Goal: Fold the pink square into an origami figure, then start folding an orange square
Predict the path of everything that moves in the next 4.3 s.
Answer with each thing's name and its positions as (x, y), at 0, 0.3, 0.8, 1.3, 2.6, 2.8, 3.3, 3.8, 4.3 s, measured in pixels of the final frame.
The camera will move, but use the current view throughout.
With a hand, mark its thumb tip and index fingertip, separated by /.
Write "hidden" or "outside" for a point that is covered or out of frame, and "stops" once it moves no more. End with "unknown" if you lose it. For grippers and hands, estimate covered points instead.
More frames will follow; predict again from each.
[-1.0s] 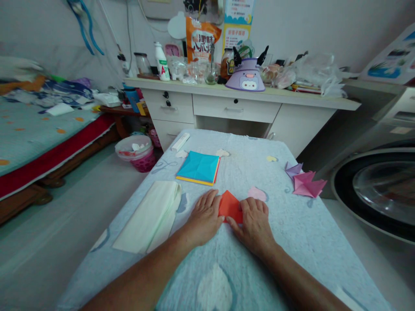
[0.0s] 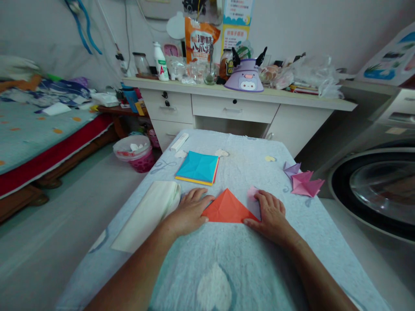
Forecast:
orange origami paper: (228, 208) (227, 209) (227, 208) (229, 207) (228, 208) (228, 208) (229, 208) (230, 208) (237, 202)
left hand: (203, 218)/(214, 201) (198, 218)/(213, 201) (193, 218)/(212, 203) (188, 216)/(210, 202) (220, 220)/(215, 202) (216, 220)/(214, 203) (212, 219)/(213, 205) (214, 217)/(216, 211) (217, 214)/(212, 218)
right hand: (244, 219)/(253, 196) (250, 220)/(255, 195) (259, 219)/(258, 192) (263, 219)/(258, 192) (240, 218)/(247, 190) (248, 219)/(252, 190) (266, 220)/(256, 192) (241, 216)/(239, 198) (255, 204)/(250, 201)

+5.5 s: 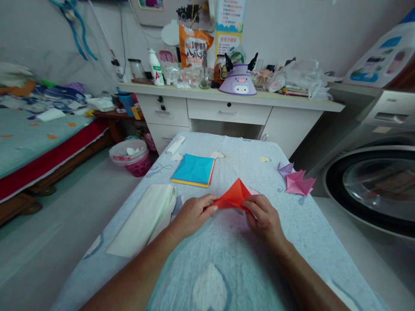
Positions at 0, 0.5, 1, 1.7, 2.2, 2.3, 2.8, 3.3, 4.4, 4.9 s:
orange origami paper: (235, 196) (233, 206) (227, 199) (222, 204) (223, 209) (225, 210) (225, 213) (226, 206) (226, 210) (226, 210)
left hand: (216, 207)/(219, 203) (220, 211)/(213, 183) (225, 217)/(217, 184) (214, 205)/(212, 185) (200, 215)/(221, 197) (203, 218)/(224, 205) (209, 221)/(221, 221) (220, 218)/(217, 222) (216, 213)/(224, 205) (216, 215)/(221, 208)
right hand: (248, 208)/(240, 207) (249, 215)/(236, 210) (245, 219)/(238, 215) (236, 222)/(226, 208) (237, 218)/(225, 211) (239, 218)/(226, 210) (235, 228)/(228, 218) (238, 221)/(235, 225) (240, 210)/(233, 203) (240, 211)/(232, 205)

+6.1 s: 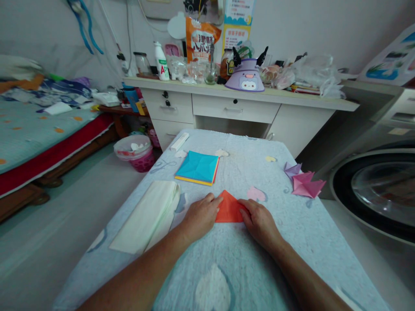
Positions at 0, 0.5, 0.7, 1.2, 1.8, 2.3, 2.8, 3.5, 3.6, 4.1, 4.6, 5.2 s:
left hand: (216, 209)/(223, 202) (216, 209)/(223, 202) (217, 209)/(222, 204) (226, 213)/(229, 213) (229, 218)/(232, 206) (227, 219)/(231, 207) (221, 219)/(226, 199) (210, 220)/(218, 196) (216, 219)/(219, 193) (214, 220)/(218, 195) (203, 222)/(215, 198) (194, 221)/(214, 201)
right hand: (243, 210)/(236, 204) (243, 209)/(236, 204) (243, 210)/(236, 203) (244, 209)/(238, 200) (252, 208)/(247, 195) (235, 215)/(233, 217) (229, 218)/(233, 213) (228, 217)/(234, 212) (226, 217)/(234, 212) (231, 216)/(238, 200) (245, 215)/(251, 193) (258, 216)/(259, 190)

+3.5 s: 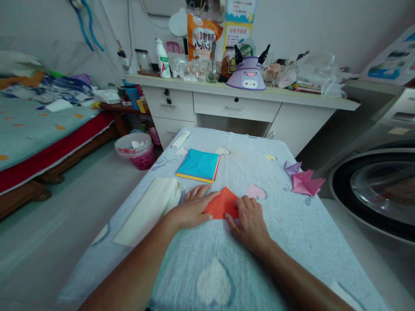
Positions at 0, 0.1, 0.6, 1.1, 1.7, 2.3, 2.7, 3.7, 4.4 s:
left hand: (211, 216)/(219, 194) (217, 216)/(220, 191) (214, 217)/(218, 192) (204, 218)/(216, 195) (195, 218)/(215, 198) (194, 217)/(213, 198) (216, 217)/(213, 191) (197, 218)/(215, 197) (208, 220)/(215, 196)
right hand: (228, 214)/(234, 209) (227, 214)/(235, 209) (231, 213)/(239, 197) (245, 212)/(251, 190) (258, 213)/(259, 188) (262, 214)/(261, 187) (231, 213)/(240, 187) (254, 214)/(252, 187) (254, 210)/(249, 193)

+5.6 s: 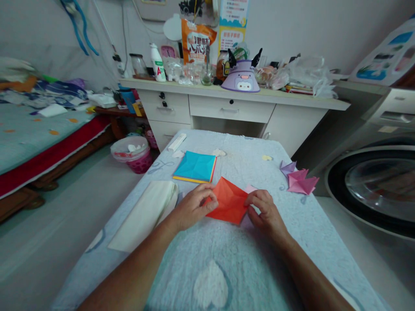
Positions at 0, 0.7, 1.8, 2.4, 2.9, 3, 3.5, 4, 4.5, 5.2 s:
left hand: (215, 202)/(216, 205) (206, 198)/(211, 191) (215, 235)/(221, 211) (214, 210)/(213, 212) (211, 209)/(214, 190) (211, 209)/(216, 190) (210, 204)/(211, 194) (209, 204)/(210, 201) (209, 201)/(213, 198) (227, 222)/(235, 218)
right hand: (250, 206)/(244, 208) (245, 213)/(235, 211) (243, 211)/(240, 217) (244, 207)/(243, 212) (243, 207)/(246, 191) (244, 207)/(246, 191) (244, 206)/(243, 196) (245, 204)/(244, 203) (246, 203)/(246, 210) (244, 207)/(247, 212)

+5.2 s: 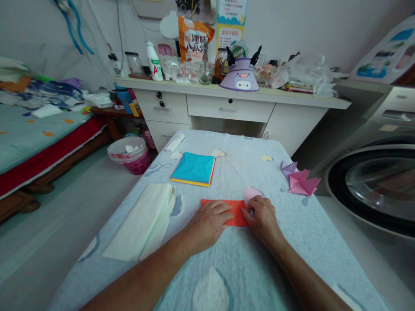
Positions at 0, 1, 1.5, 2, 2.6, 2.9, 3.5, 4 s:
left hand: (227, 225)/(235, 220) (222, 221)/(230, 217) (216, 221)/(221, 214) (211, 223)/(217, 217) (205, 214)/(204, 201) (207, 214)/(205, 203) (206, 214)/(206, 213) (206, 209)/(206, 214)

